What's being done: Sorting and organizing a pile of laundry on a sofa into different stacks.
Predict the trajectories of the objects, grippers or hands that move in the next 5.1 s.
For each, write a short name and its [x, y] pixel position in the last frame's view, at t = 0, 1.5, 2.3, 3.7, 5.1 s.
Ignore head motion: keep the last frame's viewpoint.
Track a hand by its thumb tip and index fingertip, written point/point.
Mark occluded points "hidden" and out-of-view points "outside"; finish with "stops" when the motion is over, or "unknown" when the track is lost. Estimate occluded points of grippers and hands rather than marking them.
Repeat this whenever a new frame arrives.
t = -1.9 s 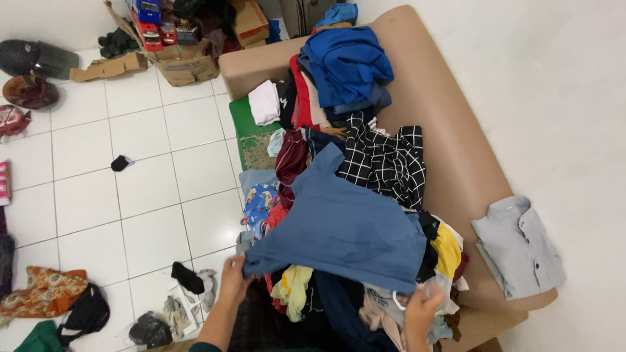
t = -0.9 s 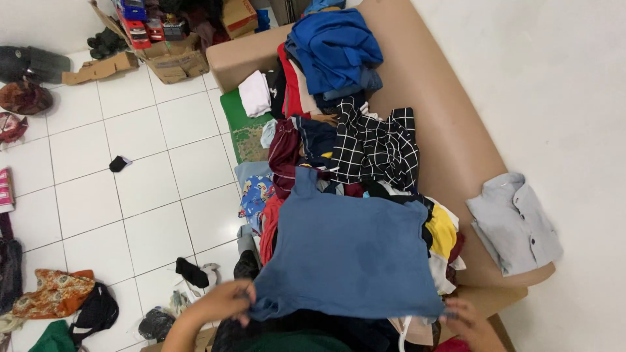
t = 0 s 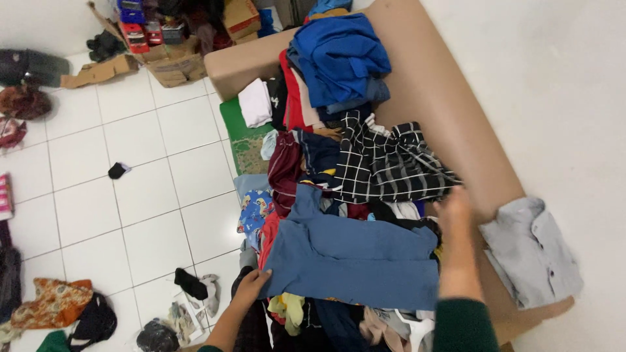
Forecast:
blue T-shirt with cartoon print: [352, 259] [336, 252] [333, 253] [341, 254] [342, 269]
black and white checked garment: [391, 164] [476, 250] [469, 248] stops
folded grey button shirt: [530, 253] [530, 253] hidden [497, 194] [497, 194]
left hand: [272, 271]/[269, 280] [257, 271]/[254, 281] [260, 272]/[259, 281] [258, 263]/[258, 273] [295, 220]/[290, 223]
right hand: [453, 190]/[448, 194] [528, 286]/[528, 295] unknown

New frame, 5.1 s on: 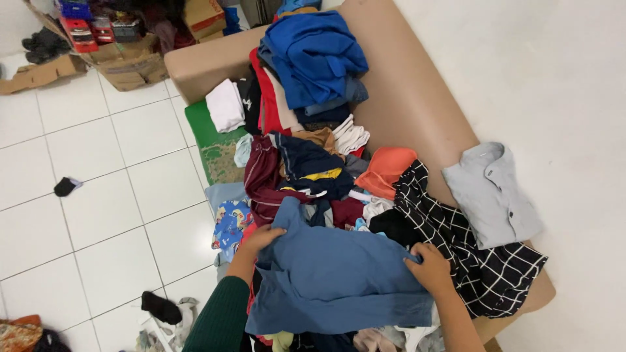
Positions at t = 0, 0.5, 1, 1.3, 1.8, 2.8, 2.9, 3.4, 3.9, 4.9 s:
blue T-shirt with cartoon print: [340, 276] [337, 293] [336, 294] [341, 290] [339, 289] [321, 298] [321, 296] [317, 317] [381, 304] [492, 192]
left hand: [287, 226]/[280, 228] [245, 285]/[250, 281] [262, 253]/[258, 256] [245, 252]/[254, 254] [266, 277]/[249, 277] [276, 299]/[270, 288] [281, 302]/[277, 299] [297, 315]/[320, 313] [339, 283]/[343, 274] [326, 243]/[330, 234]
right hand: [407, 258]/[415, 251] [426, 322]/[423, 298] [418, 284]/[430, 284] [444, 263]/[443, 261] [410, 292]/[426, 286] [363, 303]/[379, 289] [356, 298]/[375, 278] outside [402, 332]/[410, 304] [494, 232]/[501, 232]

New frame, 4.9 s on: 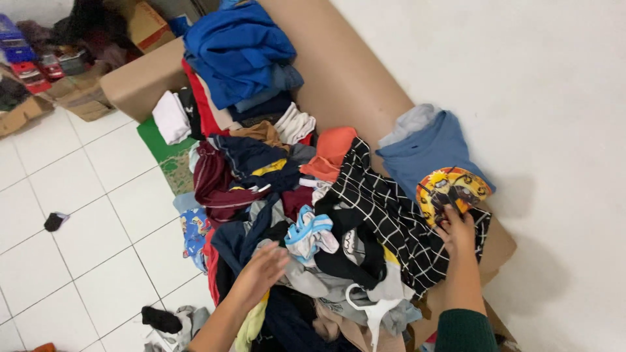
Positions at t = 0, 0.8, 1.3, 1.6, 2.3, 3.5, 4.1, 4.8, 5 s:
blue T-shirt with cartoon print: [435, 168] [432, 171] [435, 163] [437, 161] [449, 161] [421, 208] stops
small yellow tank top: [250, 326] [250, 326] [250, 326] [250, 326] [250, 326] [236, 337] [192, 344] outside outside
left hand: [272, 254]/[279, 244] [281, 297]/[289, 281] [357, 244]/[362, 227] [369, 234]/[378, 218] [360, 242]/[369, 230] [256, 329]/[261, 314] [219, 319]/[236, 314] outside/[224, 351] [205, 328]/[220, 325]
right hand: [447, 208]/[458, 205] [446, 206]/[446, 195] [455, 193]/[460, 185] [459, 173]/[455, 169] [465, 190]/[496, 191] [263, 317]/[267, 297] outside outside/[235, 343] [262, 333]/[252, 323]

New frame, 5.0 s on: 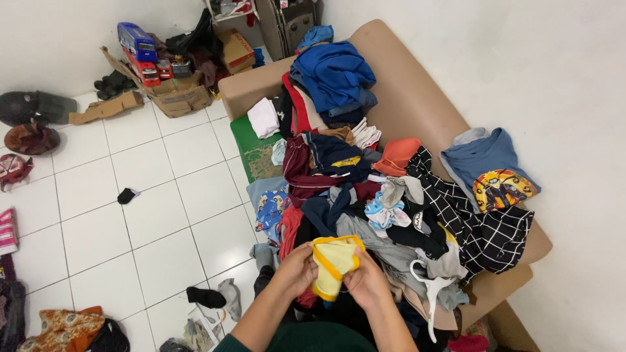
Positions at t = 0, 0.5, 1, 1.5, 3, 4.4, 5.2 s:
small yellow tank top: [335, 264] [323, 243] [342, 239] [348, 208] [351, 208] [342, 235] [350, 261]
left hand: [312, 242]/[322, 242] [285, 211]/[299, 208] [311, 223]/[326, 223] [333, 211]/[350, 188] [340, 190]/[343, 186] [295, 211]/[291, 206] [325, 307]/[324, 286]
right hand: [359, 249]/[347, 245] [386, 240]/[370, 237] [376, 237]/[380, 225] [367, 231]/[370, 224] [349, 253]/[351, 240] [391, 237]/[387, 227] [372, 317]/[374, 308]

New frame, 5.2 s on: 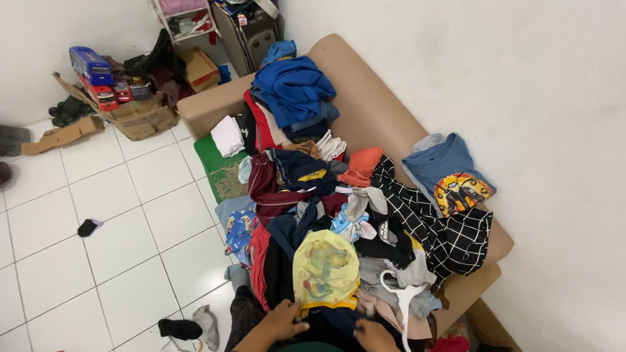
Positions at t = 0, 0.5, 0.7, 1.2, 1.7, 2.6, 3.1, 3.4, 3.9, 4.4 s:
small yellow tank top: [326, 271] [325, 272] [334, 260] [324, 260] [320, 258] [343, 258] [319, 237] [344, 204] [325, 272] [327, 242]
left hand: [305, 321]/[303, 299] [317, 284]/[311, 295] [309, 242]/[312, 248] [300, 239]/[300, 245] [313, 248]/[309, 251] [336, 264]/[334, 229] [266, 209]/[271, 201] [264, 193]/[265, 190] [287, 303]/[281, 302] [288, 240]/[279, 227]
right hand: [354, 325]/[355, 315] [345, 298]/[351, 299] [374, 248]/[376, 253] [358, 259]/[362, 260] [335, 255]/[338, 238] [343, 241]/[336, 233] [391, 244]/[391, 238] [413, 213]/[414, 206] [380, 314]/[376, 309] [368, 254]/[373, 244]

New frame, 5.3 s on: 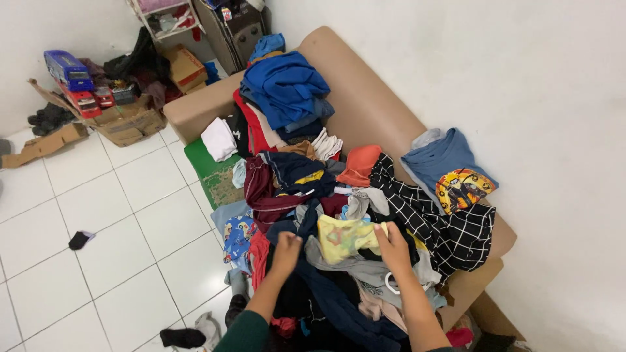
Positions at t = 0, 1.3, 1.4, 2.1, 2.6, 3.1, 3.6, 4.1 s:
small yellow tank top: [349, 239] [321, 216] [321, 221] [299, 242] [258, 225] [233, 175] [230, 157] [226, 144]
left hand: [298, 239]/[294, 235] [252, 207]/[250, 194] [247, 215]/[241, 207] [295, 236]/[281, 215] [234, 214]/[234, 200] [212, 174]/[223, 177] [196, 187]/[192, 195] [207, 197]/[209, 196]
right hand: [376, 227]/[377, 235] [395, 233]/[393, 217] [400, 231]/[399, 221] [300, 246]/[288, 229] [249, 218]/[252, 209] [235, 173]/[232, 169] [229, 151]/[229, 150] [242, 173]/[243, 172]

